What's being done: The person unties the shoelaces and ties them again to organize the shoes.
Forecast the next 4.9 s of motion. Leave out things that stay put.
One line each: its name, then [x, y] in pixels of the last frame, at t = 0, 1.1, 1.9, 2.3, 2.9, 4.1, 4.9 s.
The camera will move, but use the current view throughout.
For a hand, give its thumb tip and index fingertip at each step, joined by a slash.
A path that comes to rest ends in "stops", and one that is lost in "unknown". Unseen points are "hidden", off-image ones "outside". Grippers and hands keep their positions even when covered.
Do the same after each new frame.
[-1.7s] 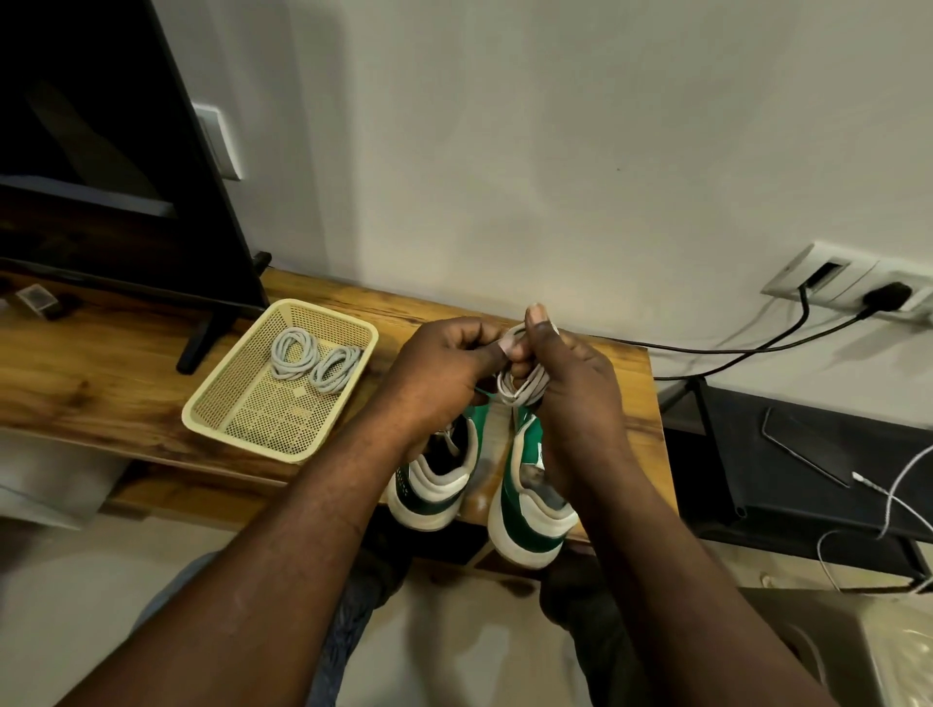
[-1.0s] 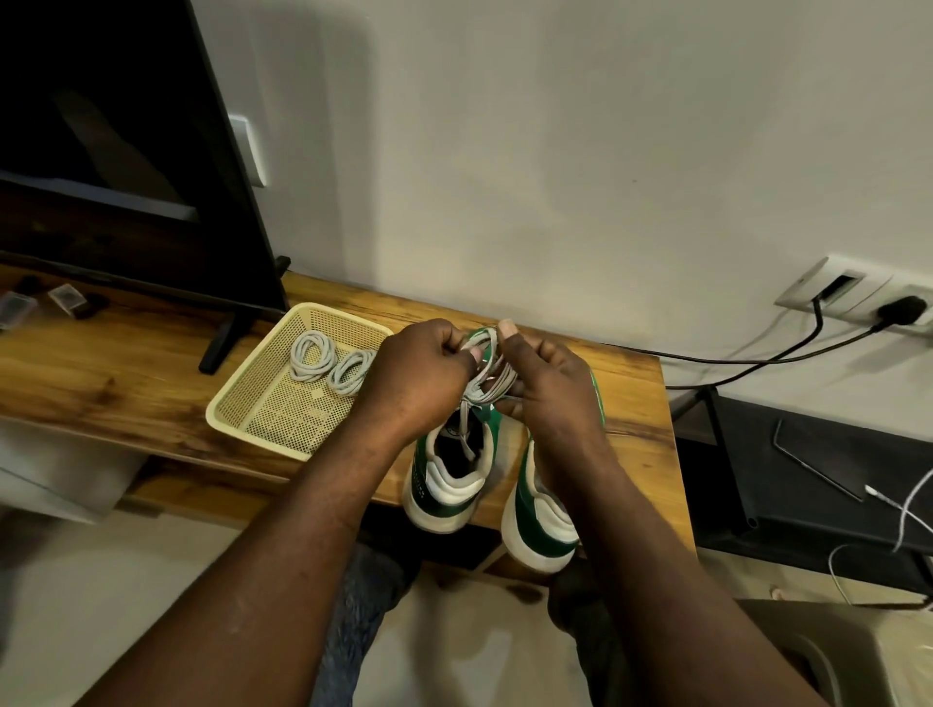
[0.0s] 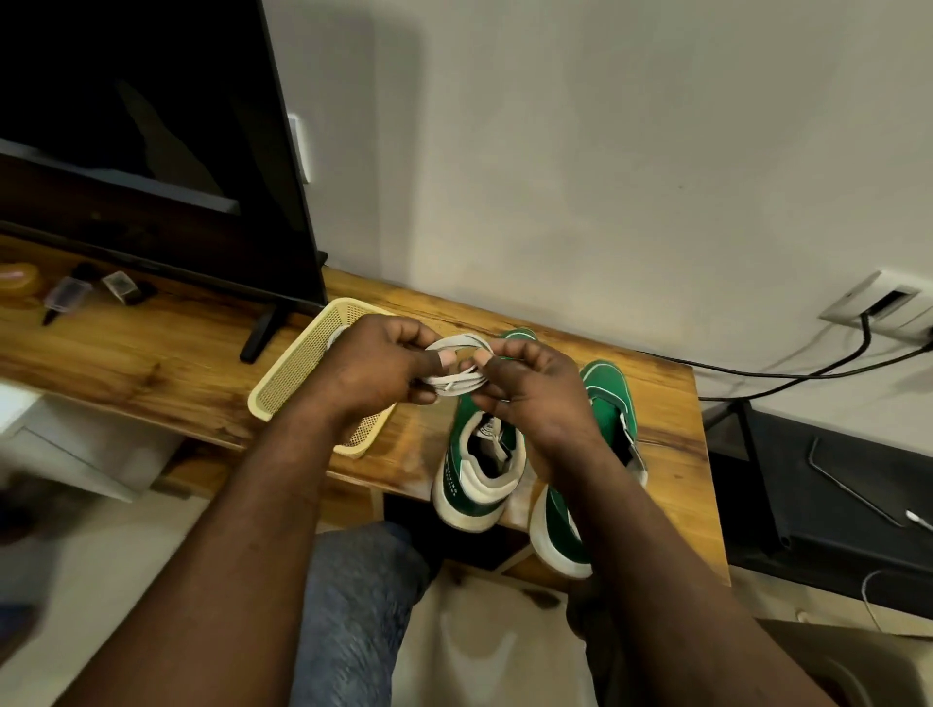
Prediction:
coiled white shoelace: [459, 364] [301, 381] [316, 392] [312, 393] hidden [316, 407] [316, 407]
green and white sneaker: [485, 442] [485, 442] [485, 442] [485, 442] [485, 442] [515, 442] [516, 446]
left hand: [450, 358]/[449, 360] [294, 371]/[282, 370] [314, 409]/[304, 389] [310, 413]/[307, 391] [345, 361]/[335, 337] [523, 434]/[510, 410] [514, 431]/[534, 396]
right hand: [480, 356]/[482, 354] [311, 363]/[316, 367] [330, 397]/[341, 380] [326, 407]/[332, 406] [372, 384]/[381, 390] [551, 418]/[547, 390] [529, 412]/[534, 389]

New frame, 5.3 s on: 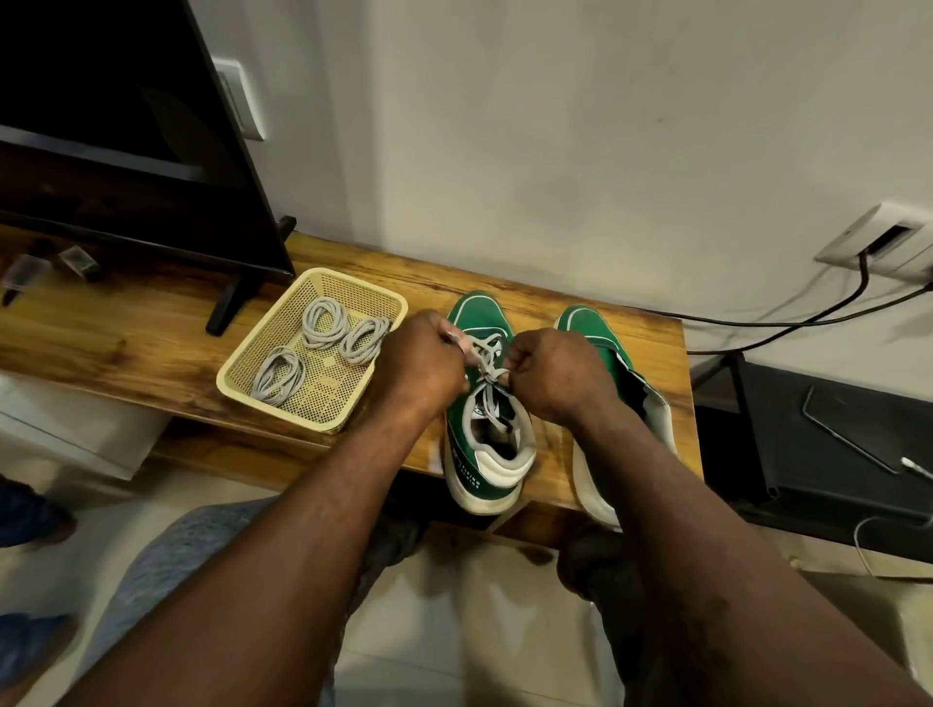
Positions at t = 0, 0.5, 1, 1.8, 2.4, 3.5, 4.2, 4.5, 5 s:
white sneaker lace: [487, 367] [489, 356] [484, 356] [494, 357] [506, 366] [515, 363] [511, 365] [507, 353] [496, 353]
left hand: [459, 339]/[464, 337] [490, 390]/[463, 335] [486, 385]/[481, 368] [472, 349]/[473, 336] [490, 370]/[493, 337] [504, 366]/[510, 357] [494, 375]/[506, 364] [486, 342]/[495, 336] [487, 306]/[490, 315]
right hand: [513, 373]/[507, 371] [531, 302]/[531, 300] [506, 382]/[490, 377] [522, 362]/[519, 372] [605, 274]/[601, 255] [508, 394]/[525, 361] [509, 388]/[532, 361] [521, 390]/[535, 360] [510, 385]/[530, 358]

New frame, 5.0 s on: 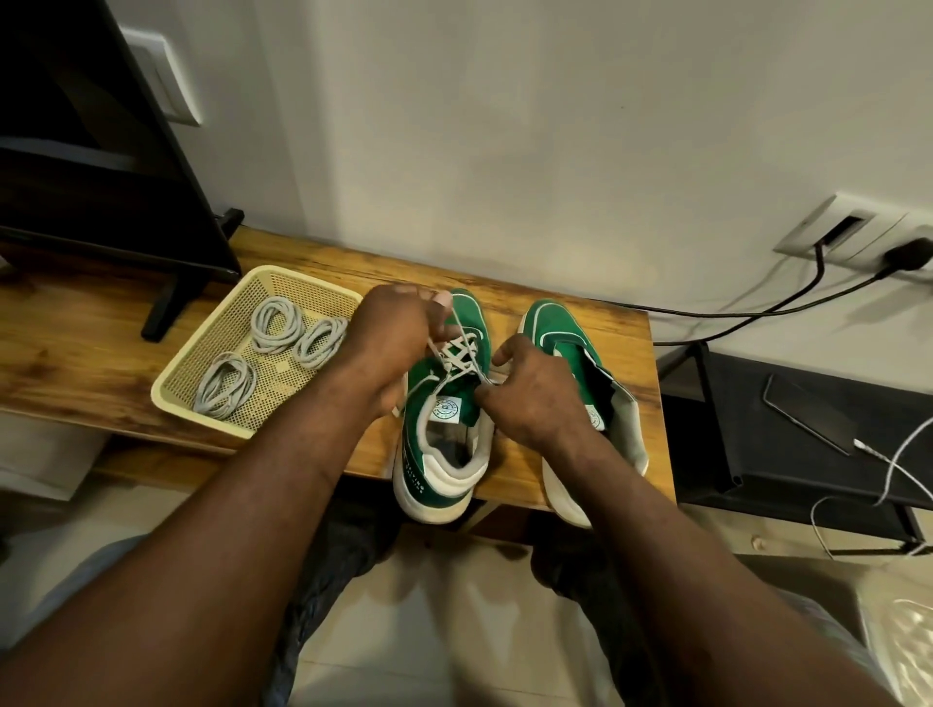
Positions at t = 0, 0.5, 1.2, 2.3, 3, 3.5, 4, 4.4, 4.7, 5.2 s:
white sneaker lace: [459, 354] [453, 352] [463, 362] [464, 363] [464, 346] [456, 349] [459, 356] [458, 361] [480, 358] [482, 358]
left hand: [447, 306]/[450, 315] [424, 279]/[434, 295] [456, 390]/[431, 373] [434, 368]/[433, 370] [424, 366]/[423, 366] [442, 365]/[433, 356] [444, 365]/[437, 361] [439, 371]/[427, 370] [439, 372]/[439, 362] [461, 383]/[484, 341]
right hand: [476, 386]/[495, 357] [473, 386]/[494, 359] [488, 390]/[497, 369] [459, 380]/[461, 360] [499, 313]/[498, 318] [461, 356]/[457, 368] [448, 363]/[459, 367] [464, 377]/[455, 384] [516, 322]/[519, 327] [487, 388]/[500, 347]

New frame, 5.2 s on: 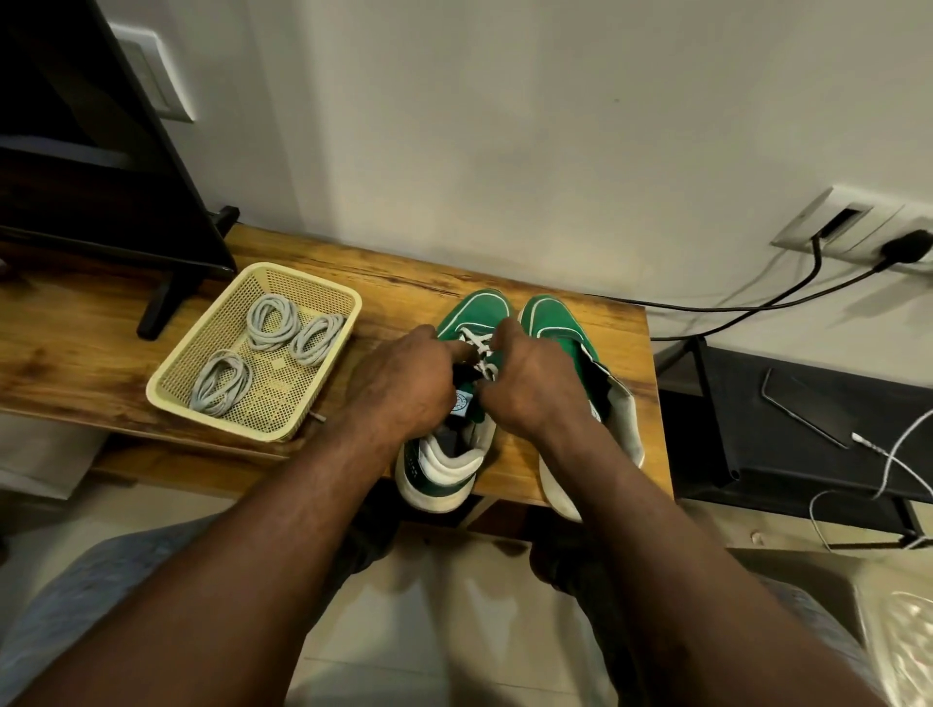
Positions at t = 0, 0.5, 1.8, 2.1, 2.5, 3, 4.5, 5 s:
white sneaker lace: [478, 353] [476, 356] [474, 362] [474, 362] [469, 363] [467, 359] [451, 364] [468, 347]
left hand: [457, 379]/[480, 337] [463, 389]/[459, 345] [473, 335]/[467, 347] [458, 366]/[448, 372] [476, 381]/[449, 398] [438, 265]/[444, 301] [428, 367]/[430, 370] [415, 355]/[408, 367]
right hand: [483, 383]/[496, 342] [494, 379]/[502, 346] [490, 385]/[500, 359] [493, 385]/[502, 361] [487, 385]/[499, 363] [496, 386]/[502, 365] [456, 382]/[458, 372] [507, 320]/[493, 328]

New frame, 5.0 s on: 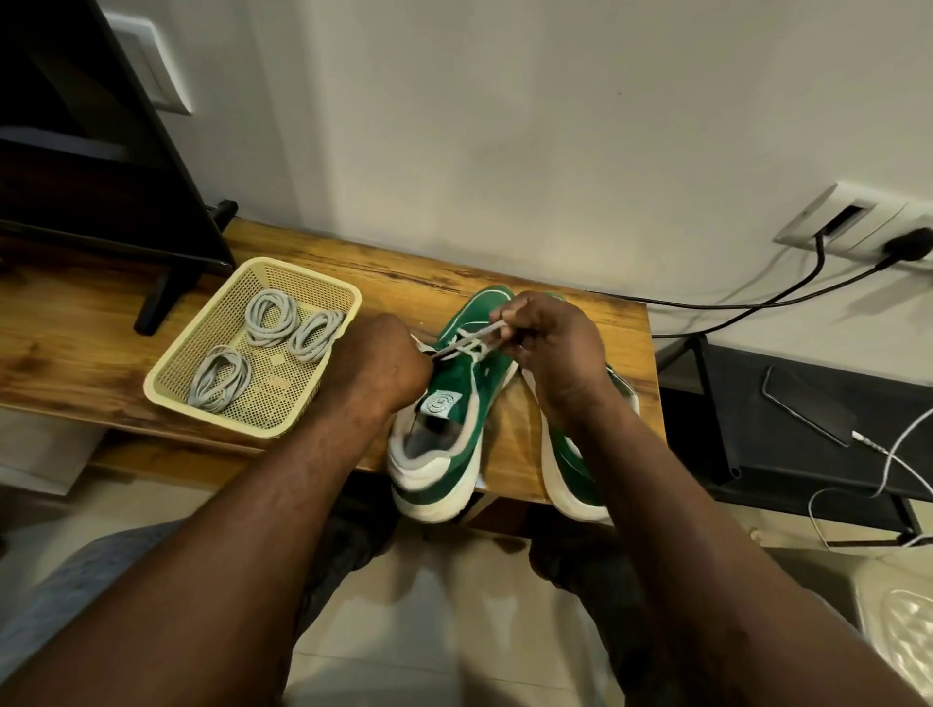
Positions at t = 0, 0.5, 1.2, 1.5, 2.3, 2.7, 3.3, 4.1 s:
green and white sneaker: [450, 404] [457, 410] [455, 410] [459, 409] [462, 411] [457, 418] [458, 428] [455, 435]
white sneaker lace: [468, 344] [453, 359] [456, 361] [478, 354] [487, 353] [482, 359] [478, 367] [476, 374]
left hand: [415, 352]/[407, 363] [436, 367]/[437, 370] [437, 369]/[434, 371] [431, 357]/[423, 367] [453, 393]/[487, 348] [480, 376]/[478, 360] [484, 369]/[463, 373] [471, 378]/[459, 386]
right hand: [507, 316]/[493, 324] [459, 360]/[459, 366] [459, 378]/[461, 374] [485, 305]/[492, 325] [497, 386]/[511, 338] [503, 381]/[506, 357] [497, 377]/[514, 362] [487, 384]/[505, 354]

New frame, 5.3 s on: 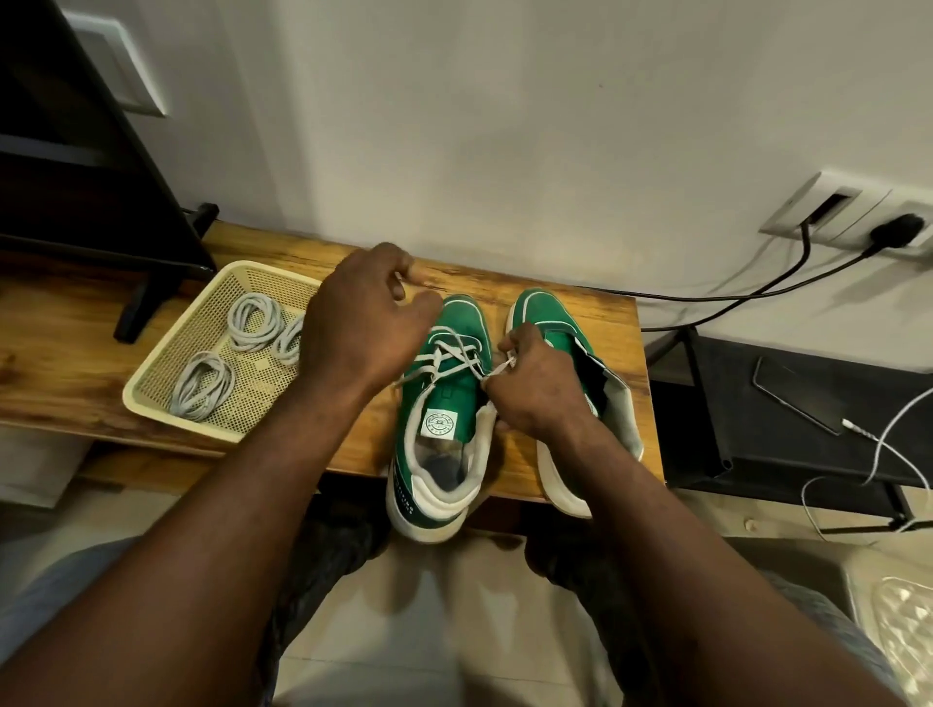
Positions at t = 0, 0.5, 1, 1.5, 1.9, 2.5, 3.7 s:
white sneaker lace: [449, 357] [469, 372] [451, 365] [448, 362] [445, 365] [436, 368] [438, 375]
left hand: [427, 293]/[420, 288] [467, 380]/[465, 373] [387, 293]/[384, 304] [447, 385]/[429, 381] [423, 376]/[410, 378] [432, 388]/[421, 388] [437, 378]/[435, 363]
right hand: [487, 382]/[498, 347] [496, 388]/[496, 353] [512, 380]/[507, 377] [458, 388]/[446, 354] [466, 371]/[452, 355] [451, 380]/[451, 354] [458, 393]/[467, 402]

